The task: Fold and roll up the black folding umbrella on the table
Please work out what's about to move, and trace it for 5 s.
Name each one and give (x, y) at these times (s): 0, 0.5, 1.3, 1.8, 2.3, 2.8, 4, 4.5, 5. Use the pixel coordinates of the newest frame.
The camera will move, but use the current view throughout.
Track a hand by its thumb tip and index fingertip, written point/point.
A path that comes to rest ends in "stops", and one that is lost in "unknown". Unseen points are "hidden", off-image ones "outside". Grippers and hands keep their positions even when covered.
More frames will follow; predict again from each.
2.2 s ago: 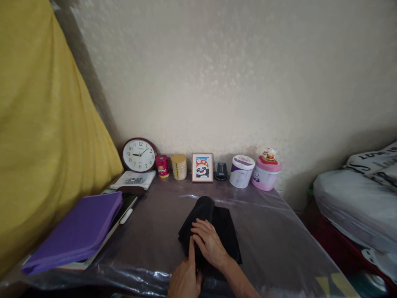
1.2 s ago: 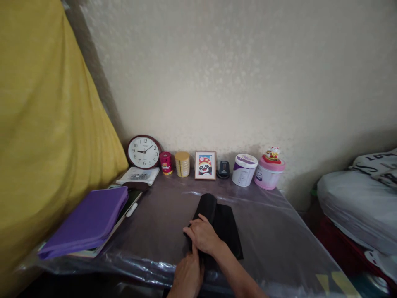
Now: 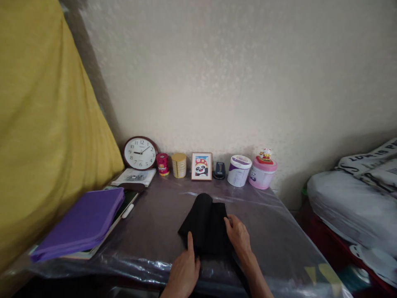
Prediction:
right hand: (227, 219)/(226, 218) (218, 208)/(215, 208) (194, 206)/(196, 202) (198, 206)/(195, 205) (194, 220)/(190, 215) (199, 198)/(198, 193) (227, 222)/(227, 218) (221, 215)/(219, 220) (204, 201)/(203, 205)

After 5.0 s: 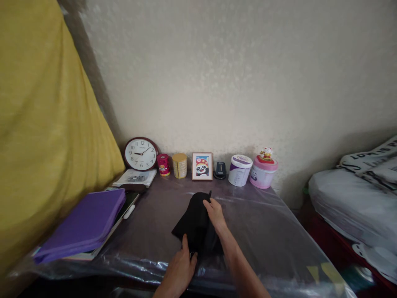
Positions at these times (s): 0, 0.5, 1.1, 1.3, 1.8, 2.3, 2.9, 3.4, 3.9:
black folding umbrella: (198, 225) (197, 226) (196, 225) (197, 225) (197, 224) (195, 225) (197, 225) (219, 230) (211, 231)
left hand: (193, 252)/(185, 235) (193, 255)/(183, 235) (193, 260)/(196, 231) (192, 256)/(193, 229) (191, 255)/(186, 230) (192, 254)/(184, 232) (191, 253)/(184, 231) (197, 262)/(193, 230) (198, 254)/(194, 239)
right hand: (205, 201)/(204, 205) (195, 205)/(196, 202) (194, 205)/(195, 202) (192, 206)/(189, 207) (195, 227)/(188, 224) (200, 196)/(198, 192) (211, 211)/(204, 211) unknown

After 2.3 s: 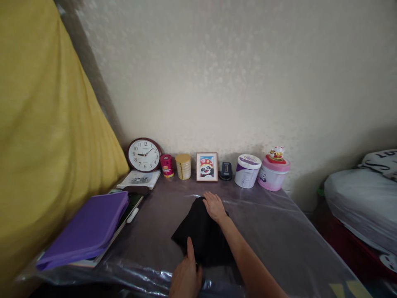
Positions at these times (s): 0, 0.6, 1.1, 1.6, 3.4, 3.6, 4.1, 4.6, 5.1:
black folding umbrella: (200, 232) (202, 233) (227, 245) (217, 242) (209, 236) (208, 238) (208, 236) stops
left hand: (197, 264)/(188, 239) (196, 264)/(188, 238) (202, 286)/(198, 244) (203, 273)/(199, 251) (201, 267)/(190, 245) (201, 268)/(190, 246) (200, 270)/(190, 246) (201, 279)/(199, 242) (199, 275)/(194, 243)
right hand: (205, 200)/(202, 195) (217, 218)/(210, 218) unknown

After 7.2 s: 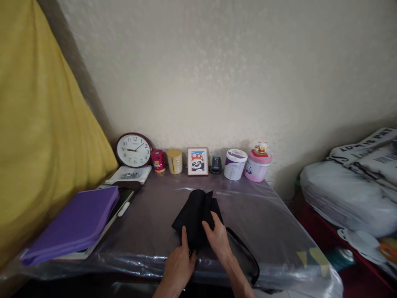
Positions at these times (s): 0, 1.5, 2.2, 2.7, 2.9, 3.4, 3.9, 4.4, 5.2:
left hand: (191, 250)/(183, 227) (193, 250)/(182, 231) (183, 223)/(189, 218) (190, 235)/(188, 223) (194, 246)/(186, 226) (192, 249)/(185, 228) (191, 247)/(183, 226) stops
right hand: (206, 222)/(206, 211) (182, 222)/(182, 212) (184, 236)/(178, 236) (196, 222)/(191, 224) (192, 218)/(185, 214) (195, 194)/(192, 190) (210, 194)/(208, 191) (222, 208)/(219, 210) (218, 210)/(216, 215)

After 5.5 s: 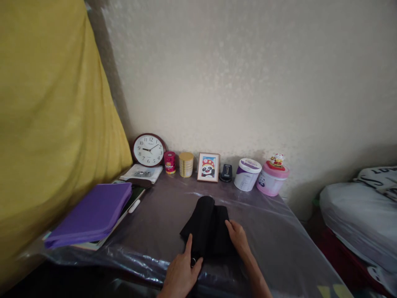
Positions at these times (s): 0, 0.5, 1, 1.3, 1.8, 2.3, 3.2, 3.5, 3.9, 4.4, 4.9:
left hand: (198, 257)/(190, 235) (196, 255)/(189, 233) (195, 258)/(187, 235) (195, 259)/(186, 237) (195, 260)/(184, 235) (197, 260)/(191, 232) (195, 257)/(188, 231) (195, 258)/(188, 232) (196, 258)/(189, 231) (198, 261)/(191, 234) (200, 271)/(188, 245)
right hand: (227, 220)/(225, 228) (226, 215)/(225, 223) (203, 204)/(204, 201) (197, 208)/(199, 204) (196, 209)/(198, 206) (189, 217)/(187, 217) (201, 204)/(197, 201) (210, 203)/(207, 199) (210, 214)/(211, 209) (198, 217)/(210, 209) (198, 217)/(210, 210)

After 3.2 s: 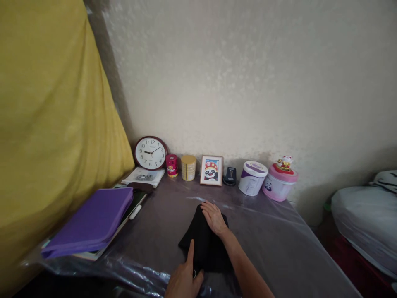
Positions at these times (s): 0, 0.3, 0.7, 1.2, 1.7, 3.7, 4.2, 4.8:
black folding umbrella: (203, 238) (203, 237) (204, 238) (204, 238) (204, 242) (221, 245) (223, 247) (221, 250)
left hand: (199, 270)/(191, 241) (198, 271)/(191, 241) (199, 271)/(191, 240) (201, 275)/(194, 244) (204, 286)/(191, 255) outside unknown
right hand: (205, 211)/(200, 207) (214, 209)/(211, 204) (213, 222)/(214, 216) (201, 224)/(213, 216) (201, 225)/(213, 217) (232, 239)/(228, 226) (226, 235)/(232, 224) (222, 238)/(226, 225)

